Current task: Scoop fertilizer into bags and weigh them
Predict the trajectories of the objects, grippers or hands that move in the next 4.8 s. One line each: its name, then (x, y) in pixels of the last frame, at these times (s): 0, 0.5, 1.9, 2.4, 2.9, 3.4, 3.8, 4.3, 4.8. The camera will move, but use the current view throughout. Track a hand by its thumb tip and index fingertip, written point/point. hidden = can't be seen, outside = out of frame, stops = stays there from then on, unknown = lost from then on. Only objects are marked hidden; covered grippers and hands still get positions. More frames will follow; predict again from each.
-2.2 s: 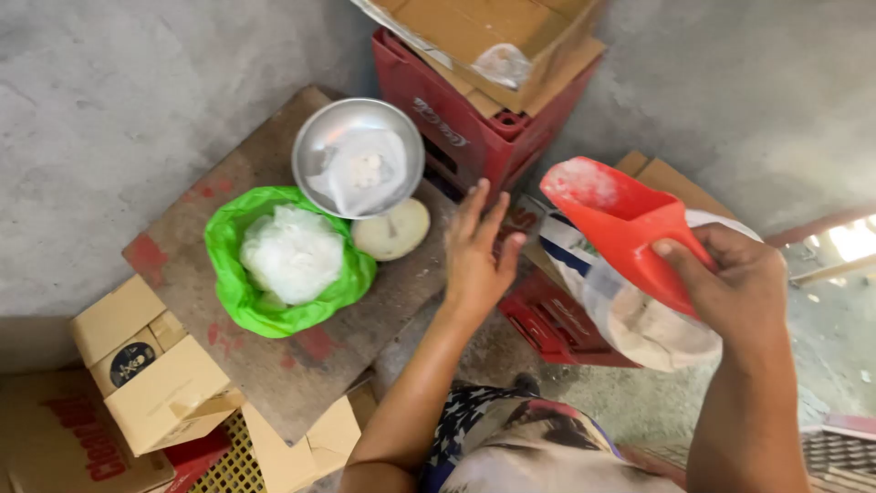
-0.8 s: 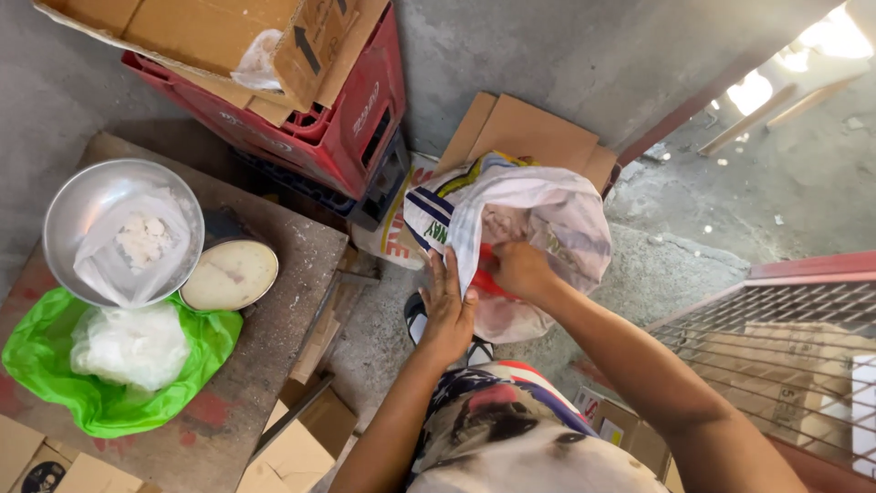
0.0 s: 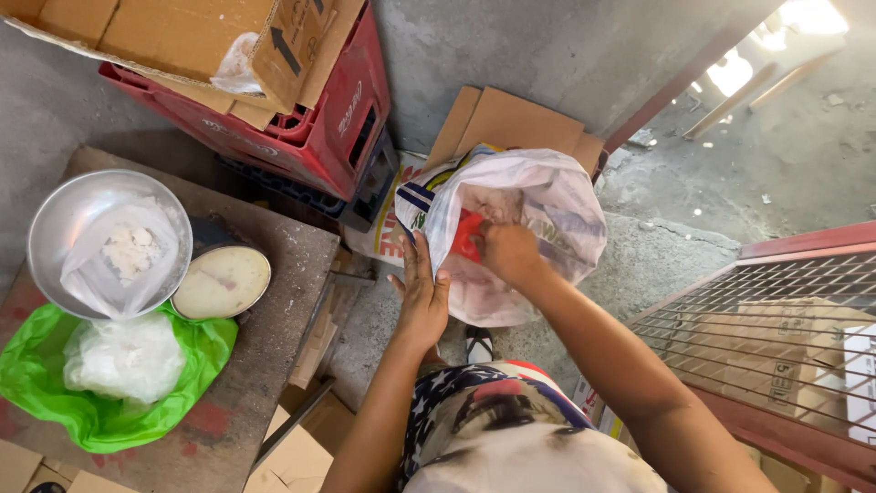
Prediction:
red plastic scoop: (469, 236) (478, 258) (497, 249) (514, 263) (478, 247) (514, 262) (522, 275) (246, 278) (51, 277)
left hand: (445, 268)/(415, 234) (454, 272)/(419, 238) (449, 267)/(417, 236) (449, 265)/(418, 233) (448, 267)/(416, 236) (438, 273)/(414, 240) (367, 294)/(341, 259) (108, 311)/(61, 292) (63, 304)/(32, 270)
right hand: (474, 241)/(488, 239) (488, 259)/(502, 255) (503, 257)/(518, 249) (521, 266)/(538, 257) (487, 253)/(503, 247) (541, 271)/(551, 257) (565, 283)/(571, 263) (270, 273)/(295, 249) (65, 280)/(77, 254)

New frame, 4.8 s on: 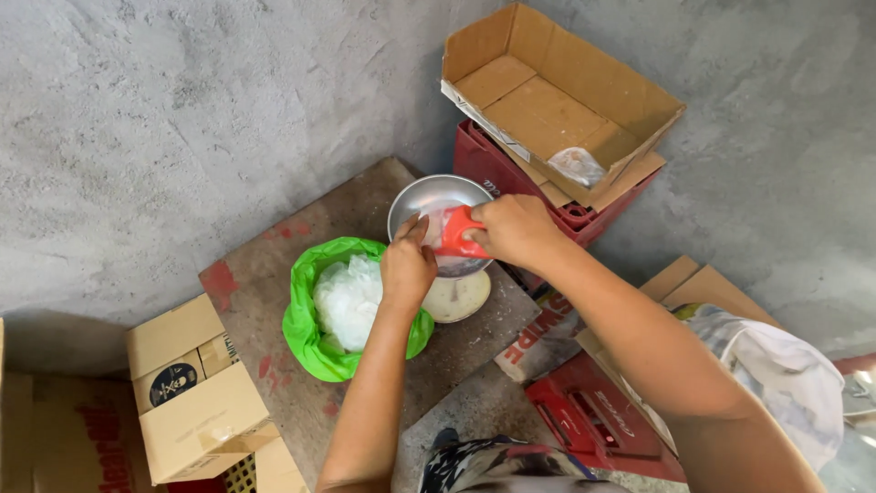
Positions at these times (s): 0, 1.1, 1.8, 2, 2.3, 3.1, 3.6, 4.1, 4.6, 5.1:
red plastic scoop: (457, 231) (743, 340) (699, 379) (669, 365) (705, 398) (695, 376) (685, 402) (688, 379) (685, 403) (705, 405)
left hand: (421, 248)/(425, 218) (650, 338)/(648, 304) (691, 377)/(674, 336) (688, 378)/(672, 335) (690, 378)/(670, 335) (693, 381)/(674, 339) (697, 387)/(677, 340) (694, 385)/(675, 342) (696, 389)/(677, 343) (703, 399)/(687, 349)
right hand: (469, 238)/(479, 227) (804, 363)/(804, 360) (737, 381)/(741, 386) (699, 367)/(704, 372) (740, 400)/(743, 404) (717, 384)/(732, 389) (705, 410)/(721, 417) (709, 384)/(723, 394) (704, 410)/(720, 418) (735, 417)/(747, 423)

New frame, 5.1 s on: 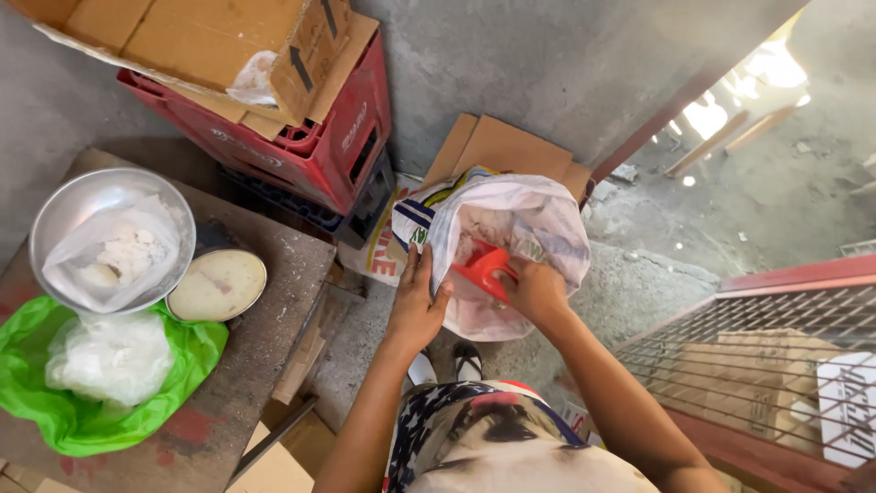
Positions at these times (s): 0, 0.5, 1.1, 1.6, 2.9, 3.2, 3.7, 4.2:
red plastic scoop: (487, 270) (542, 272) (290, 262) (121, 254) (519, 235) (488, 246) (451, 244) (451, 244)
white woven fertilizer sack: (500, 253) (500, 253) (500, 253) (500, 253) (500, 253) (481, 240) (446, 225) (504, 220)
left hand: (449, 286)/(423, 245) (421, 301)/(409, 274) (131, 360)/(97, 341) (84, 319)/(49, 298) (374, 260)/(350, 224) (433, 252)/(399, 221) (382, 243)/(385, 240) (459, 223)/(463, 224)
right hand: (496, 276)/(511, 274) (584, 293)/(586, 283) (298, 273)/(317, 257) (74, 277)/(84, 251) (547, 240)/(551, 243) (509, 257)/(518, 240) (514, 168)/(518, 163) (571, 181)/(589, 192)

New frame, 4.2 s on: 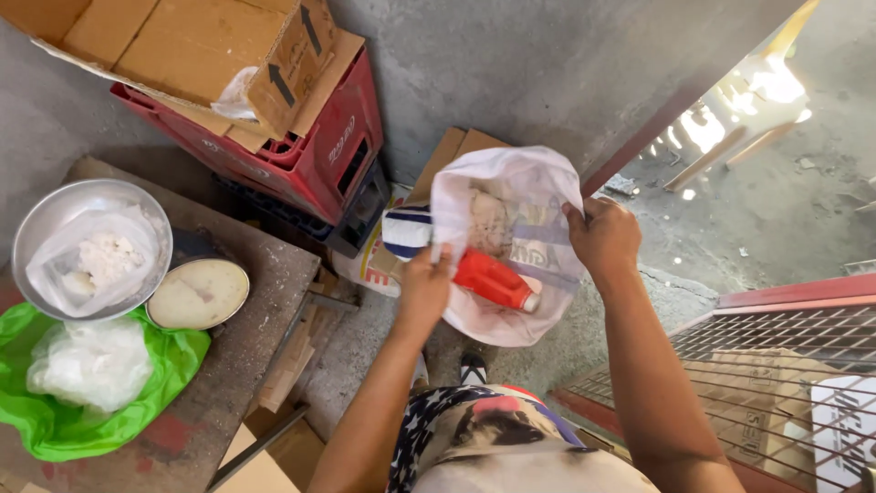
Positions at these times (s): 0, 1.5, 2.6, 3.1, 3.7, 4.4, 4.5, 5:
red plastic scoop: (491, 279) (473, 274) (465, 286) (462, 288) (492, 295) (485, 300) (485, 298) (471, 290)
white woven fertilizer sack: (502, 245) (476, 268) stops
left hand: (455, 251)/(460, 251) (412, 289)/(399, 258) (418, 291)/(406, 259) (420, 294)/(405, 262) (415, 301)/(383, 262) (426, 309)/(397, 272) stops
right hand: (566, 210)/(584, 221) (482, 282)/(493, 279) (470, 288)/(482, 278) (470, 289)/(483, 286) (494, 289)/(509, 281) (492, 308)/(505, 299) (490, 306)/(501, 298) (482, 297)/(493, 289)

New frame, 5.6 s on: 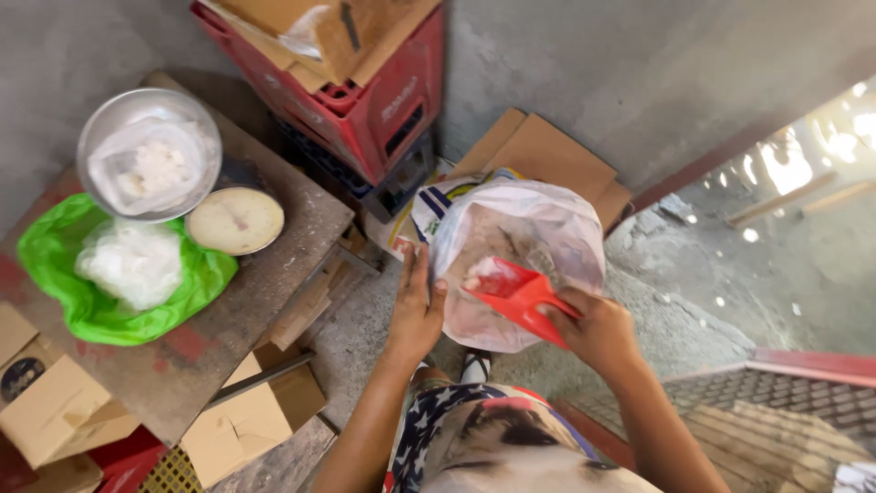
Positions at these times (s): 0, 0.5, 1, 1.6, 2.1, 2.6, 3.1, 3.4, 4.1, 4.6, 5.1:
red plastic scoop: (521, 297) (393, 242) (138, 167) (123, 160) (319, 189) (522, 272) (469, 256) (487, 275) (477, 252) (487, 279) (484, 274)
left hand: (439, 279)/(419, 244) (279, 253)/(256, 219) (123, 209)/(94, 184) (84, 207)/(53, 177) (202, 210)/(177, 170) (409, 250)/(396, 214) (425, 271)/(409, 228) (422, 273)/(409, 226) (425, 269)/(413, 222) (430, 274)/(416, 225) (433, 282)/(415, 235)
right hand: (545, 311)/(557, 301) (437, 252)/(440, 233) (154, 171)/(177, 153) (140, 167)/(169, 150) (347, 207)/(363, 204) (548, 285)/(562, 284) (478, 259)/(492, 262) (492, 271)/(507, 277) (485, 260)/(500, 264) (490, 286)/(506, 289) (493, 281)/(507, 281)

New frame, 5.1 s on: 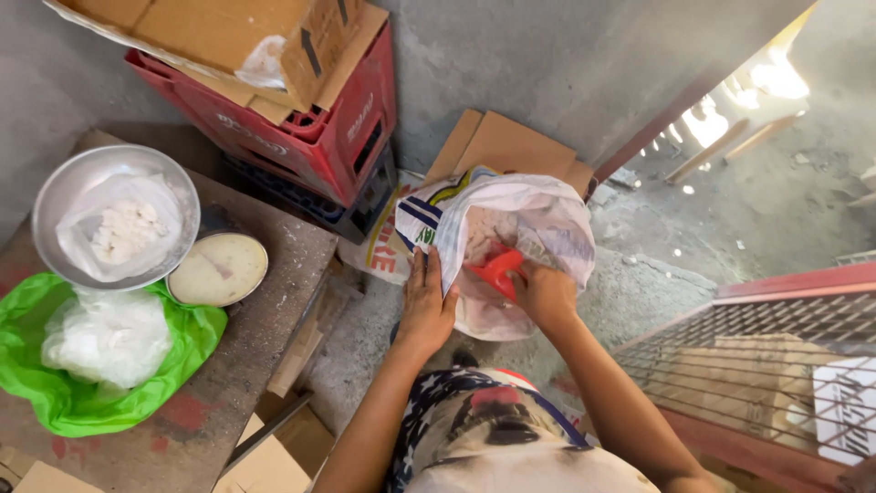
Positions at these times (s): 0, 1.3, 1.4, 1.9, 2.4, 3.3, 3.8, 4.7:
red plastic scoop: (498, 271) (202, 259) (148, 251) (39, 219) (169, 214) (513, 257) (499, 255) (486, 254)
left hand: (455, 291)/(427, 248) (126, 309)/(62, 285) (119, 292)/(61, 265) (82, 268)/(55, 242) (77, 277)/(15, 249) (439, 273)/(407, 242) (437, 275)/(409, 241) (443, 276)/(415, 239)
right hand: (510, 276)/(522, 273) (219, 254)/(242, 228) (157, 242)/(187, 215) (72, 222)/(85, 218) (198, 215)/(223, 199) (527, 253)/(538, 246) (508, 254)/(521, 250) (497, 262)/(516, 258)

